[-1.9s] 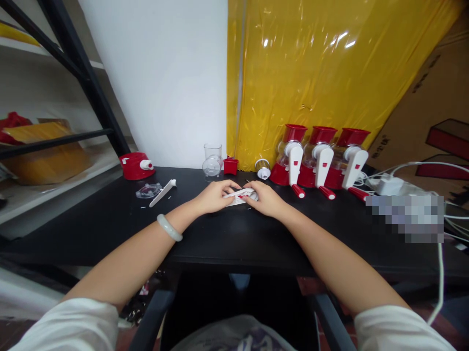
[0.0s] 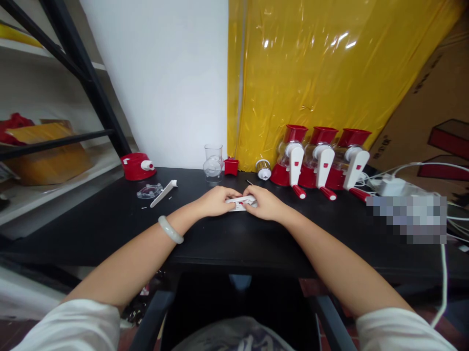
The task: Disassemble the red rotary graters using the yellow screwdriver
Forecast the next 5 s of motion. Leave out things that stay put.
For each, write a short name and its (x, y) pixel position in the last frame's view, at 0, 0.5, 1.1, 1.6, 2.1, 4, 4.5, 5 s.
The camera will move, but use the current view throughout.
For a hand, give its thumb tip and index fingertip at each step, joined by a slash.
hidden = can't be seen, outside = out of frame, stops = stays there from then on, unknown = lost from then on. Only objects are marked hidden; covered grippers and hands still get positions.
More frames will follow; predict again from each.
white crank handle with red grip: (238, 203) (237, 206) (238, 208) (236, 201) (221, 183) hidden (103, 203) (103, 203)
white crank cover strip: (163, 193) (163, 193) (163, 193) (163, 193) (163, 193) (163, 193) (169, 193) (154, 183)
left hand: (237, 205)/(245, 199) (238, 211)/(249, 205) (235, 212)/(248, 207) (240, 206)/(244, 202) (226, 186)/(224, 184) unknown
right hand: (246, 205)/(245, 200) (247, 208)/(247, 203) (248, 211)/(249, 206) (249, 198)/(250, 192) (246, 193)/(249, 182) (242, 209)/(242, 206) stops

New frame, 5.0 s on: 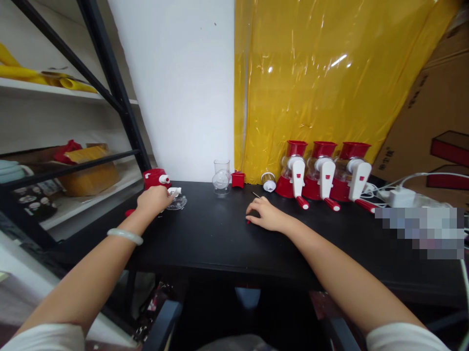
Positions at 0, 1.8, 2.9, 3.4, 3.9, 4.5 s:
white crank cover strip: (171, 193) (170, 198) (166, 203) stops
left hand: (181, 193)/(169, 202) (179, 195)/(165, 199) (246, 203)/(245, 204) (246, 209)/(246, 209) (246, 212)/(247, 210) (247, 215)/(250, 214)
right hand: (247, 219)/(248, 216) (247, 219)/(247, 217) (245, 219)/(245, 216) (268, 166)/(274, 157) (291, 150)/(312, 138) (293, 152)/(304, 146)

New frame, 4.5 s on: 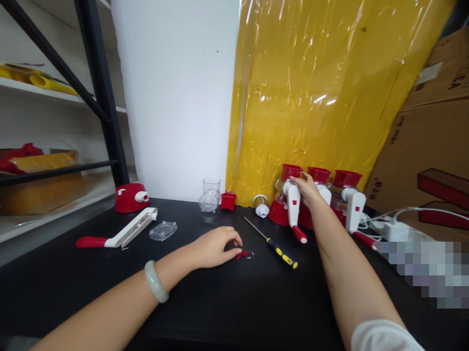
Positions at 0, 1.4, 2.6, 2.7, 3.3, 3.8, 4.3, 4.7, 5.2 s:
grater body with red base and clear housing: (282, 205) (282, 205) (266, 200) (259, 202) (238, 217) (235, 217) (237, 219) (237, 218) (230, 219)
red food pusher: (291, 173) (290, 171) (276, 157) (270, 160) (245, 175) (239, 174) (244, 172) (250, 164) (273, 167)
white crank handle with red grip: (293, 213) (287, 216) (253, 216) (247, 218) (217, 225) (211, 209) (213, 210) (215, 211) (206, 204)
left hand: (239, 251)/(242, 248) (240, 251)/(243, 250) (240, 228)/(236, 210) (240, 228)/(235, 207) (232, 219)/(224, 197) (223, 211)/(220, 200) (225, 212)/(223, 198) (227, 214)/(224, 198) (219, 205)/(216, 191)
right hand: (289, 177)/(300, 170) (284, 177)/(293, 170) (264, 161)/(284, 159) (258, 163)/(279, 162) (232, 179)/(252, 172) (230, 175)/(243, 165) (238, 170)/(251, 160) (249, 160)/(258, 154) (274, 158)/(281, 170)

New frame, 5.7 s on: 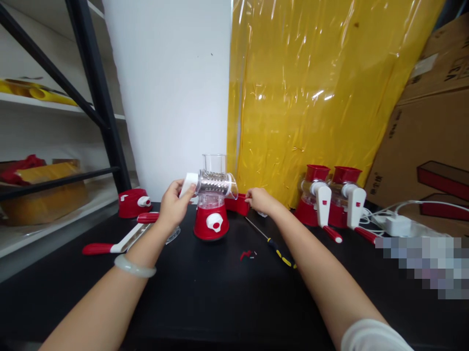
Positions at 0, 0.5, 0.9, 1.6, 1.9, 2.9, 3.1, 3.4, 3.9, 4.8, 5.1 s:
grater body with red base and clear housing: (212, 208) (205, 201) (205, 201) (211, 207) (224, 216) (233, 220) stops
red food pusher: (238, 204) (229, 207) (229, 207) (230, 211) stops
white crank handle with red grip: (180, 197) (173, 192) (174, 192) (181, 197) (197, 204) (207, 209) (208, 210) (208, 208) (208, 207) (208, 210) (209, 213)
perforated metal grater drum: (215, 183) (205, 179) (206, 179) (214, 184) (229, 195) (237, 202) stops
left hand: (195, 185)/(192, 183) (186, 182)/(180, 181) (187, 181)/(182, 181) (194, 186)/(191, 184) (209, 196)/(206, 193) (218, 206)/(214, 199) (219, 205)/(215, 200) (218, 205)/(213, 199) (220, 200)/(216, 199) (219, 191)/(216, 197) (215, 191)/(214, 198)
right hand: (247, 201)/(246, 201) (226, 218)/(229, 209) (231, 216)/(227, 208) (240, 199)/(237, 198) (253, 189)/(251, 190) (247, 204)/(248, 188) stops

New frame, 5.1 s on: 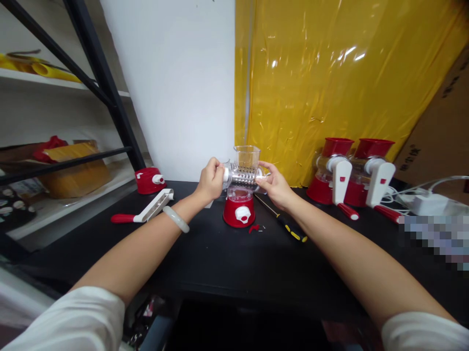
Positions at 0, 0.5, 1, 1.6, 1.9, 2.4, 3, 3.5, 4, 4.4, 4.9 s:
grater body with red base and clear housing: (240, 196) (239, 196) (239, 195) (251, 192) (246, 193) (243, 197) stops
white crank handle with red grip: (215, 187) (215, 187) (214, 187) (154, 185) (153, 195) (208, 217) (204, 220) (202, 225) (202, 228) stops
perforated metal grater drum: (245, 176) (244, 177) (244, 176) (262, 176) (254, 174) (257, 180) (300, 177) (291, 187) (286, 183) stops
left hand: (221, 166)/(220, 173) (221, 166)/(221, 173) (222, 166)/(222, 173) (163, 151)/(180, 161) (166, 152)/(172, 158) (221, 174)/(222, 191) (228, 186)/(218, 191) (224, 201)/(218, 197) (225, 204)/(221, 200) (226, 203)/(220, 201) (227, 191)/(225, 193)
right hand: (254, 178)/(257, 163) (254, 179)/(257, 163) (254, 179)/(257, 164) (270, 171)/(274, 163) (261, 174)/(266, 161) (262, 177)/(268, 165) (291, 164)/(301, 159) (285, 172)/(285, 169) (272, 184)/(282, 174) (272, 184)/(278, 175) (272, 184)/(277, 175)

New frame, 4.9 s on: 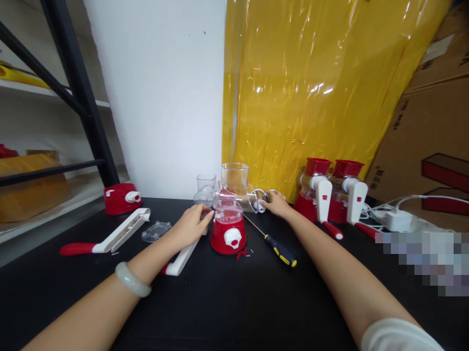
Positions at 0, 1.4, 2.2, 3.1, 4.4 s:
left hand: (213, 212)/(210, 213) (220, 215)/(220, 210) (232, 232)/(214, 223) (232, 241)/(217, 233) (232, 239)/(209, 228)
right hand: (260, 202)/(265, 192) (252, 207)/(254, 193) (246, 177)/(244, 156) (224, 180)/(241, 163) (217, 179)/(238, 165)

